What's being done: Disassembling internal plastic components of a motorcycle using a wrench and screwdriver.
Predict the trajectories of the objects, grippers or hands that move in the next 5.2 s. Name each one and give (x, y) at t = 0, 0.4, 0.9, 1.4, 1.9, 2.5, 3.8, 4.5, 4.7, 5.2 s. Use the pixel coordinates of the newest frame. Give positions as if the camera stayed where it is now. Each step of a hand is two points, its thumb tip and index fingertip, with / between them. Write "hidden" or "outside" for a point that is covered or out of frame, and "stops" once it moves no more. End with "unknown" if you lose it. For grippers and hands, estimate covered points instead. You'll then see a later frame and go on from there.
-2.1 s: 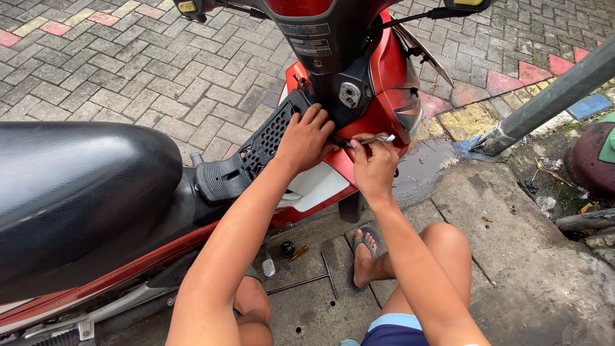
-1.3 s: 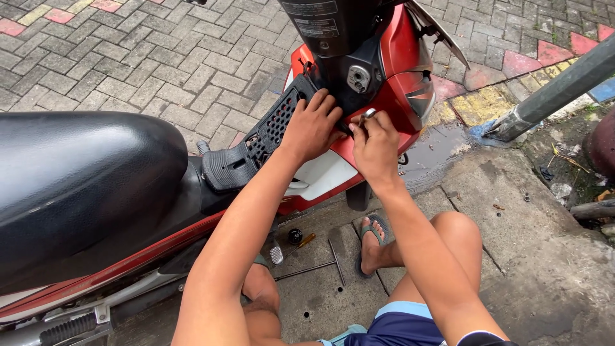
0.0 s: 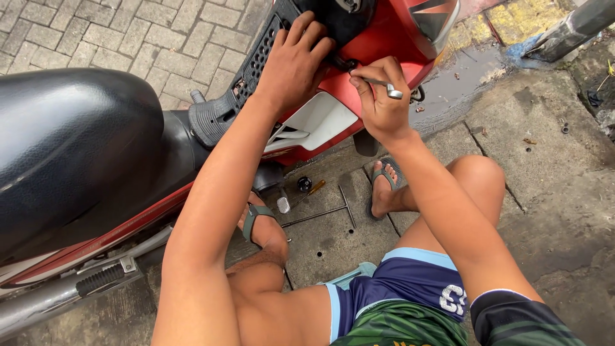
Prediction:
silver offset ring wrench: (373, 81) (403, 67) (389, 68) (386, 60) (370, 46) (327, 90) (382, 55) (346, 66) (324, 88) (377, 89)
left hand: (325, 62)/(328, 46) (324, 68)/(328, 45) (346, 71)/(328, 47) (342, 73)/(328, 46) (342, 71)/(328, 46) (333, 68)/(327, 49) (340, 75)/(330, 50) (339, 72)/(331, 49) (337, 63)/(329, 49) (336, 70)/(330, 49)
right hand: (355, 74)/(355, 72) (383, 63)/(374, 67) (373, 63)/(364, 71) (369, 60)/(363, 65) (358, 52)/(362, 56) (341, 88)/(340, 90) (368, 58)/(361, 64) (346, 71)/(346, 72) (338, 85)/(338, 86) (366, 81)/(360, 85)

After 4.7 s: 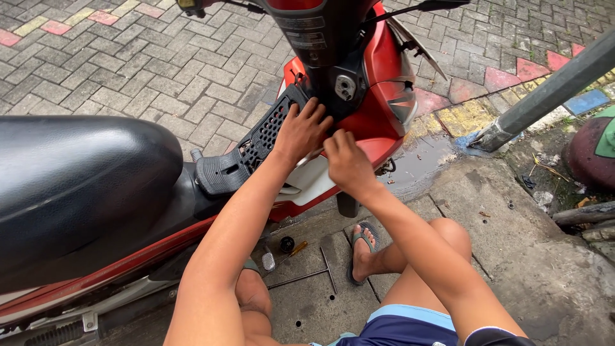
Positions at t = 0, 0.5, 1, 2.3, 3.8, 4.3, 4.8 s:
silver offset ring wrench: (320, 149) (363, 151) (371, 135) (346, 126) (370, 133) (364, 125) (326, 146)
right hand: (331, 148)/(331, 148) (354, 145)/(350, 148) (357, 134)/(350, 139) (342, 130)/(343, 131) (359, 133)/(356, 133) (353, 130)/(353, 128) (337, 146)/(333, 146)

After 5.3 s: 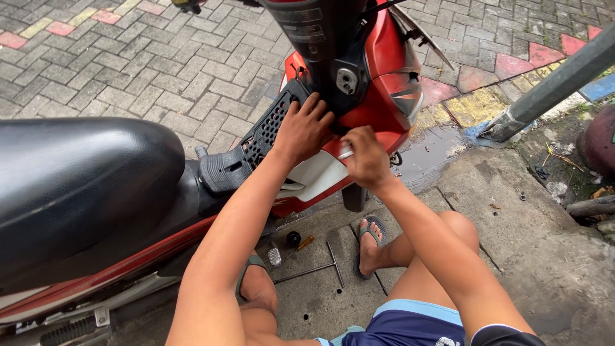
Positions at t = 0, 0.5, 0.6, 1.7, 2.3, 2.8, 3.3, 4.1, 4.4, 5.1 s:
silver offset ring wrench: (346, 147) (375, 130) (376, 129) (374, 124) (323, 144) (359, 174) (377, 204) (385, 205) (386, 202) (390, 200)
left hand: (332, 134)/(328, 118) (334, 134)/(329, 118) (334, 134)/(329, 118) (335, 134)/(329, 118) (335, 130)/(327, 118) (334, 134)/(328, 117) (353, 133)/(350, 130) (349, 135)/(350, 135) (350, 132)/(349, 134) (351, 130)/(348, 132)
right hand: (351, 143)/(343, 140) (362, 130)/(364, 130) (361, 129)/(364, 130) (358, 127)/(361, 126) (335, 143)/(333, 141) (361, 166)/(351, 164) (361, 194)/(358, 193) (368, 193)/(365, 193) (367, 190)/(364, 191) (372, 188)/(369, 190)

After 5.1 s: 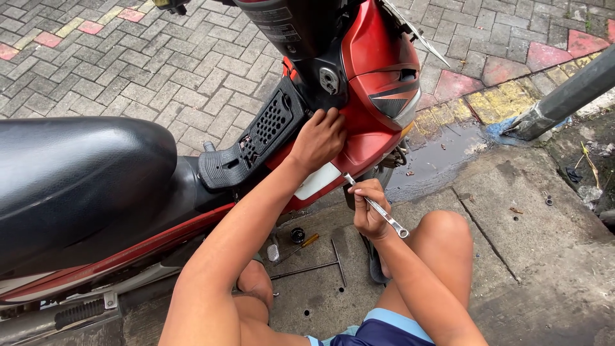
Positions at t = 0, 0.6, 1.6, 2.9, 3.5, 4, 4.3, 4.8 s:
silver offset ring wrench: (376, 206) (375, 198) (365, 136) (371, 160) (378, 162) stops
left hand: (343, 131)/(340, 132) (341, 132)/(338, 135) (321, 130)/(325, 122) (331, 128)/(328, 122) (343, 132)/(341, 135) stops
right hand: (358, 192)/(355, 194) (356, 184)/(355, 186) (351, 131)/(345, 135) (356, 153)/(351, 152) (363, 154)/(358, 156) stops

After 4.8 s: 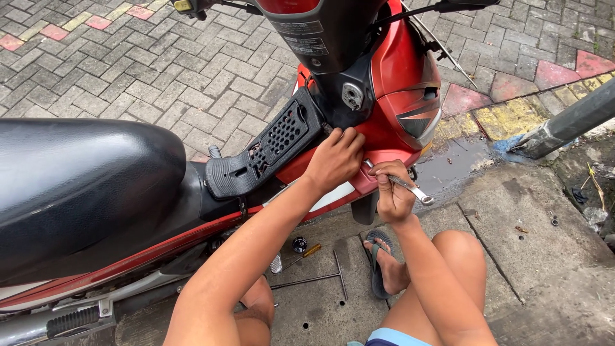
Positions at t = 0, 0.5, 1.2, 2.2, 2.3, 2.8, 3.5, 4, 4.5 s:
silver offset ring wrench: (399, 182) (399, 182) (399, 181) (399, 181) (399, 181) (399, 179) (380, 147) (325, 174) (380, 156)
left hand: (359, 148)/(356, 150) (359, 148)/(357, 151) (358, 149)/(355, 153) (359, 147)/(355, 152) (359, 146)/(355, 151) (354, 146)/(351, 147) (333, 146)/(343, 140) (329, 156)/(342, 140) (323, 151)/(344, 140)
right hand: (383, 173)/(377, 175) (382, 173)/(376, 175) (382, 172)/(376, 174) (381, 173)/(376, 174) (382, 172)/(376, 174) (384, 169)/(378, 172) (366, 145)/(360, 149) (332, 169)/(334, 171) (373, 152)/(364, 157)

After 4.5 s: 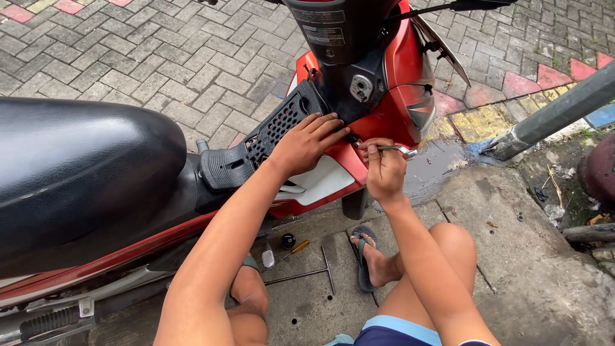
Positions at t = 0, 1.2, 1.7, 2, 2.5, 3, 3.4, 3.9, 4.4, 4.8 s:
silver offset ring wrench: (382, 147) (372, 153) (385, 138) (382, 136) (343, 148) (383, 150) (387, 142) (385, 141) (361, 149) (351, 171)
right hand: (376, 143)/(367, 148) (364, 150)/(359, 153) (375, 136)/(368, 142) (372, 136)/(366, 140) (342, 149)/(345, 149) (373, 146)/(367, 149) (376, 139)/(369, 144) (372, 138)/(366, 141) (354, 146)/(354, 145) (355, 165)/(347, 159)

